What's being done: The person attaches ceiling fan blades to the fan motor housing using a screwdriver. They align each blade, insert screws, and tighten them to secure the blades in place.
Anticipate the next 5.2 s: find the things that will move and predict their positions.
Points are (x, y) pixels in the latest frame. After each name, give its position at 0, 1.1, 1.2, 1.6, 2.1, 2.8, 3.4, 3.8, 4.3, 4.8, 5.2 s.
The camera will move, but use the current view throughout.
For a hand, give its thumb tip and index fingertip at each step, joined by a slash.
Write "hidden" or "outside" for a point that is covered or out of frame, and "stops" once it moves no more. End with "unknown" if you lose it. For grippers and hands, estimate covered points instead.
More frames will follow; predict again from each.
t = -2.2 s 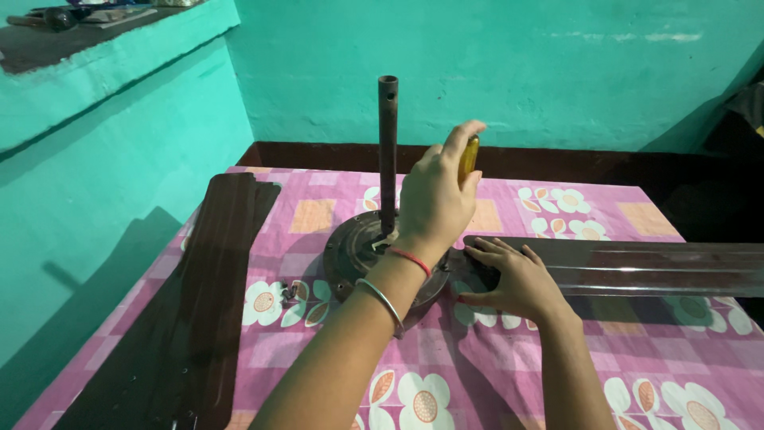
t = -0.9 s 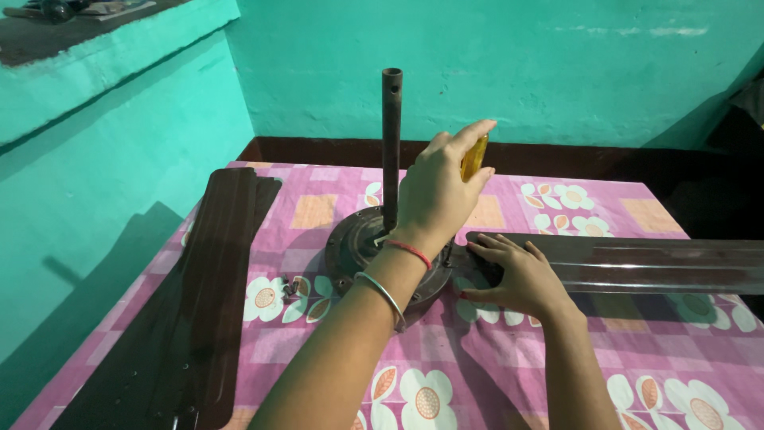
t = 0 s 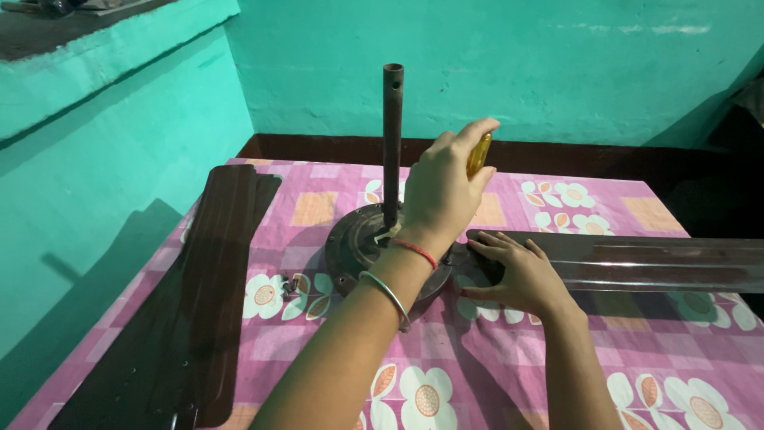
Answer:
left hand: (495, 169)/(494, 119) (496, 167)/(490, 124) (494, 165)/(492, 120) (493, 169)/(493, 118) (480, 166)/(483, 109) (480, 171)/(485, 112) (485, 175)/(485, 116) (479, 172)/(485, 113) (486, 173)/(486, 114) stops

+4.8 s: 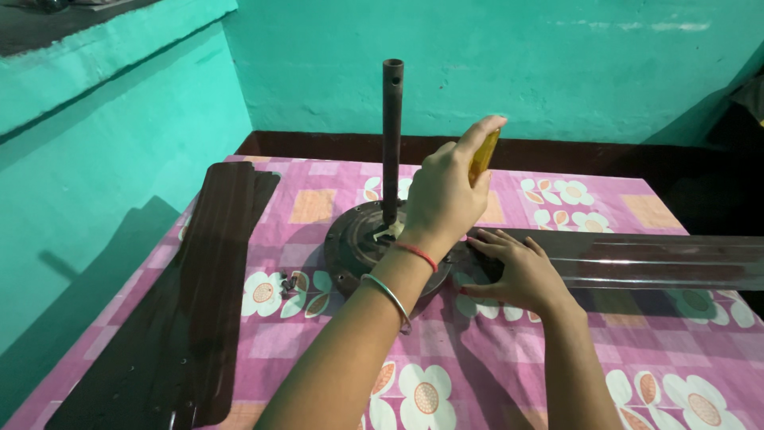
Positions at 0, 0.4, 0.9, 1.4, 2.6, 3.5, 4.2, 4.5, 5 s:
yellow-handled screwdriver: (477, 170) (469, 169) (481, 167) (480, 167) (400, 312) (381, 336) stops
round fan motor with downrod: (384, 240) (384, 240) (384, 240) (384, 240) (384, 240) (382, 247) (374, 251) stops
dark brown fan blade: (639, 260) (639, 260) (639, 260) (639, 260) (639, 260) (593, 261) (570, 223) (552, 201) (538, 188)
left hand: (487, 173)/(499, 116) (488, 173)/(489, 114) (493, 171)/(503, 112) (491, 170)/(503, 113) (374, 299)/(365, 279) (332, 252)/(336, 250) (335, 269)/(338, 275) (337, 279)/(341, 278) (331, 250)/(327, 277)
right hand: (463, 296)/(469, 234) (463, 295)/(470, 234) (465, 296)/(469, 234) (464, 298)/(468, 235) (468, 301)/(473, 236) (466, 280)/(473, 238) (472, 271)/(477, 230) (454, 275)/(471, 269) (441, 281)/(444, 268)

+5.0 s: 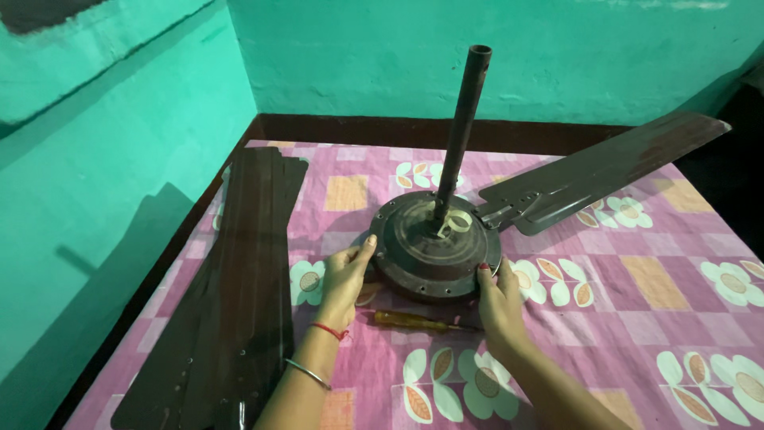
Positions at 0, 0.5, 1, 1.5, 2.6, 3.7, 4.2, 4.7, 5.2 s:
dark brown fan blade: (603, 173) (505, 132) (488, 128) (427, 117) (374, 122) (348, 128) stops
dark brown fan blade: (253, 270) (253, 270) (253, 270) (253, 270) (253, 270) (253, 270) (253, 270) (244, 241) (246, 210)
left hand: (372, 238)/(368, 266) (384, 269)/(378, 284) (380, 251)/(385, 244) (382, 241)/(377, 220) (385, 254)/(374, 235) (360, 235)/(347, 225) (287, 266)/(231, 244) (286, 249)/(214, 245) (294, 241)/(206, 219)
right hand: (484, 268)/(483, 255) (490, 243)/(481, 240) (493, 250)/(484, 241) (494, 240)/(486, 234) (498, 228)/(482, 228) (456, 251)/(476, 211) (302, 264)/(302, 232) (300, 264)/(297, 242) (310, 245)/(293, 189)

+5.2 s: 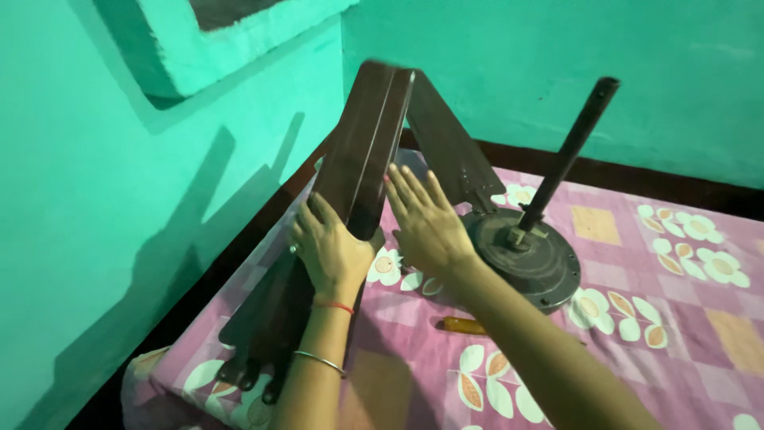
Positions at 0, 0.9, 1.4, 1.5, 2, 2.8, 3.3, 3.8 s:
dark brown fan blade: (347, 191) (619, 189) (674, 293) (669, 301) (717, 321) (726, 307) stops
left hand: (383, 226)/(313, 194) (584, 270)/(700, 131) (563, 331)/(658, 246) (572, 341)/(659, 255) (622, 356)/(658, 266) (638, 313)/(644, 284) stops
right hand: (396, 233)/(391, 179) (573, 240)/(659, 115) (651, 333)/(709, 245) (657, 346)/(702, 254) (651, 339)/(652, 287) (681, 314)/(672, 274) (676, 313)/(674, 275) (674, 313)/(668, 276)

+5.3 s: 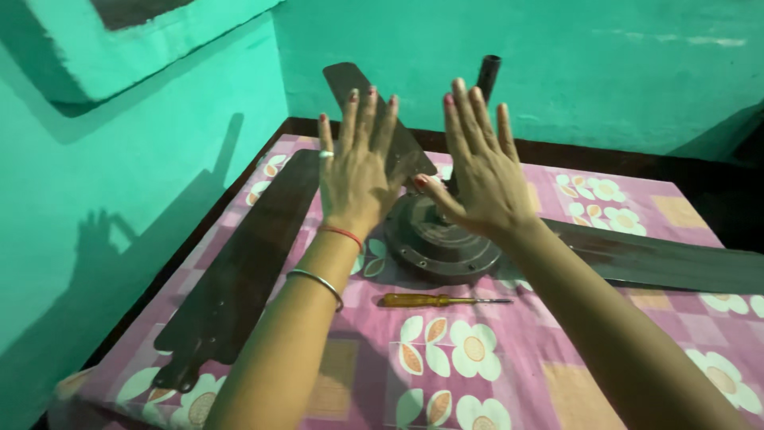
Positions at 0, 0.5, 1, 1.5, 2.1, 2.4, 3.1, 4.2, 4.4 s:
small metal screws: (360, 247) (360, 247) (360, 247) (360, 247) (356, 246) (362, 239) (367, 231) (394, 222) (459, 218)
left hand: (418, 154)/(392, 94) (328, 208)/(293, 182) (325, 226)/(302, 208) (338, 238)/(355, 215) (330, 242)/(338, 233) (335, 247)/(340, 237) (350, 245)/(350, 237) (347, 220)/(338, 217) (361, 223)/(345, 211)
right hand: (418, 176)/(456, 95) (351, 208)/(368, 163) (358, 225)/(356, 208) (372, 243)/(362, 233) (362, 241)/(361, 235) (360, 233)/(363, 227) (361, 230)/(359, 222) (394, 228)/(385, 218) (458, 224)/(460, 208)

